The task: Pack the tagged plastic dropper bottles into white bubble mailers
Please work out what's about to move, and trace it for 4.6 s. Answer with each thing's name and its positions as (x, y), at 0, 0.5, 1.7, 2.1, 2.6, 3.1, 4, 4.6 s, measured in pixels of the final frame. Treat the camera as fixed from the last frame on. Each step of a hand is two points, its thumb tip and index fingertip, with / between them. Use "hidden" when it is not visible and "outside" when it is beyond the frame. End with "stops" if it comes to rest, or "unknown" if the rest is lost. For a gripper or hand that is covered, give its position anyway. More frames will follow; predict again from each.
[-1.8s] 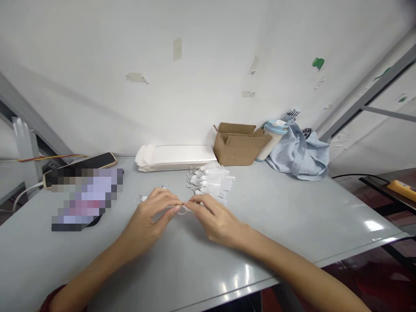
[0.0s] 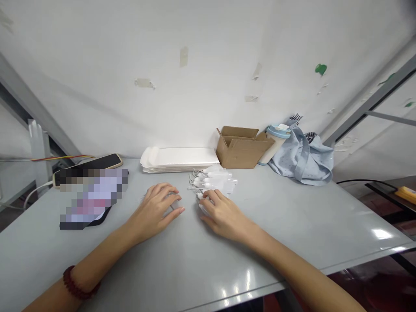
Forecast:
white-capped plastic dropper bottle: (203, 200) (203, 201) (199, 205) (199, 205) (198, 205) (199, 206) (197, 211) (195, 211)
left hand: (182, 209)/(181, 202) (182, 206)/(185, 200) (181, 204)/(182, 206) (181, 199)/(183, 201) (181, 200)/(183, 203) (182, 200)/(184, 203) (182, 207)/(183, 216) (183, 206)/(184, 214)
right hand: (204, 216)/(200, 207) (205, 218)/(198, 208) (202, 212)/(194, 210) (208, 210)/(194, 210) (211, 212)/(194, 211) (214, 212)/(195, 211) (204, 217)/(200, 224) (200, 219)/(195, 222)

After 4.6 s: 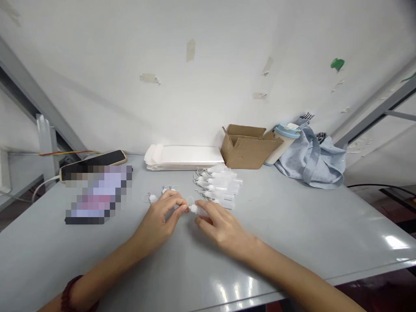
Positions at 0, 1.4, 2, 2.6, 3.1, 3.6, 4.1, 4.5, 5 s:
white-capped plastic dropper bottle: (198, 211) hidden (189, 202) stops
white-capped plastic dropper bottle: hidden (206, 209) (207, 204) (207, 202) (203, 206) (202, 207) (200, 211) (199, 219) (201, 209)
left hand: (186, 205)/(187, 213) (195, 215)/(198, 208) (189, 201)/(193, 189) (184, 198)/(189, 201) (188, 205)/(195, 212) (187, 206)/(194, 214) (188, 211)/(195, 218) (189, 220)/(190, 231) (186, 210)/(192, 212)
right hand: (204, 219)/(198, 222) (205, 212)/(207, 213) (209, 207)/(203, 200) (211, 205)/(205, 199) (209, 210)/(202, 205) (210, 212)/(201, 205) (208, 214)/(201, 213) (205, 218)/(199, 221) (205, 211)/(201, 210)

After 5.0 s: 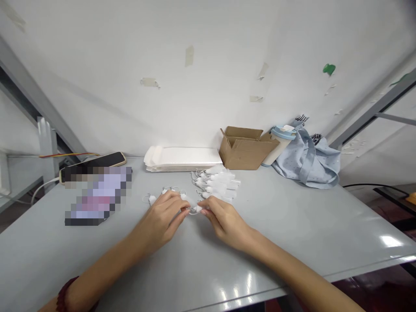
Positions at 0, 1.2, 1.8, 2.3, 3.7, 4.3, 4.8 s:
white-capped plastic dropper bottle: (200, 209) (178, 208) hidden hidden hidden hidden hidden
white-capped plastic dropper bottle: hidden hidden (218, 207) (221, 207) (209, 219) (210, 226) (207, 225)
left hand: (186, 210)/(191, 212) (172, 192)/(169, 200) (189, 217)/(193, 210) (186, 210)/(192, 203) (188, 216)/(192, 222) (191, 222)/(193, 233) (190, 222)/(190, 235)
right hand: (204, 211)/(199, 211) (209, 201)/(208, 199) (219, 211)/(226, 215) (215, 209)/(220, 212) (208, 217)/(210, 227) (208, 221)/(210, 237) (205, 222)/(209, 238)

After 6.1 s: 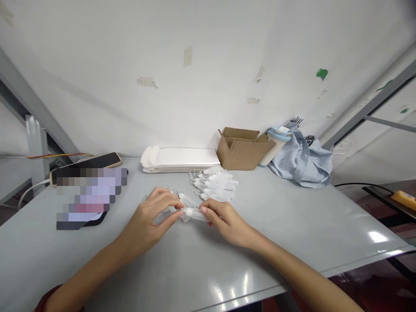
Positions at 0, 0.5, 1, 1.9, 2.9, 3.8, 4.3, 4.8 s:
white-capped plastic dropper bottle: (196, 214) (182, 206) (185, 200) stops
white-capped plastic dropper bottle: hidden (219, 212) (216, 216) (209, 234) (204, 227) (203, 229) (199, 232) (173, 210)
left hand: (182, 212)/(184, 212) (172, 194)/(170, 200) (169, 191)/(168, 191) (185, 216)/(188, 223) (189, 222)/(190, 234) (192, 227)/(194, 240) (192, 229)/(194, 245) (164, 192)/(160, 205)
right hand: (202, 208)/(204, 220) (214, 196)/(214, 201) (215, 218)/(221, 221) (200, 228)/(204, 233) (200, 220)/(197, 232) (199, 225)/(196, 224) (197, 231)/(196, 229) (209, 204)/(207, 201)

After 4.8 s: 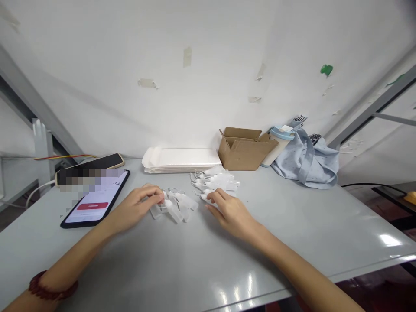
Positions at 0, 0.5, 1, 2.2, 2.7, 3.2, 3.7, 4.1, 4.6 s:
white-capped plastic dropper bottle: (174, 211) (170, 220) stops
white-capped plastic dropper bottle: (209, 200) (209, 198) (205, 204) (204, 203) (202, 204) (201, 207) (200, 212) (199, 208) (198, 212)
left hand: (165, 193)/(161, 206) (167, 194)/(165, 197) (173, 202)/(175, 203) (182, 210)/(187, 215) (183, 213)/(186, 218) (182, 214)/(188, 219) (182, 220)/(189, 224) (179, 212)/(185, 212) (180, 217)/(185, 222)
right hand: (210, 205)/(208, 202) (213, 202)/(209, 199) (210, 209)/(207, 208) (210, 197)/(204, 201) (208, 198)/(204, 203) (208, 200)/(202, 208) (207, 205)/(199, 208) (207, 204)/(199, 206) (205, 211)/(193, 213)

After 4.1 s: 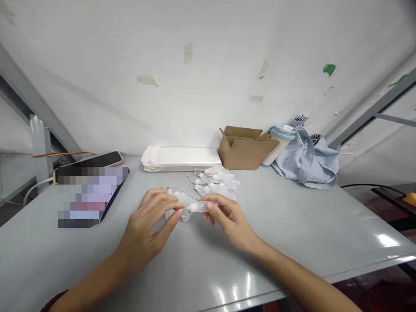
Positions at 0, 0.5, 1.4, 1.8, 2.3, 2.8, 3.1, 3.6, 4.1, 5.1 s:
white-capped plastic dropper bottle: (198, 207) (197, 212) (182, 224) stops
white-capped plastic dropper bottle: hidden hidden (207, 209) (208, 205) (206, 213) (205, 216) (204, 217) (203, 222) (203, 230) (172, 204)
left hand: (178, 211)/(184, 211) (179, 216)/(184, 221) (168, 193)/(169, 187) (181, 211)/(186, 201) (182, 209)/(185, 198) (185, 214)/(189, 218) (187, 216)/(190, 220) (188, 221)/(193, 227) (191, 229)/(197, 236) (161, 185)/(160, 196)
right hand: (206, 203)/(198, 205) (204, 210)/(192, 212) (208, 215)/(211, 212) (210, 205)/(205, 208) (207, 210)/(201, 216) (203, 212)/(201, 217) (202, 212)/(200, 218) (201, 219)/(199, 222) (202, 229)/(200, 225) (206, 207)/(206, 195)

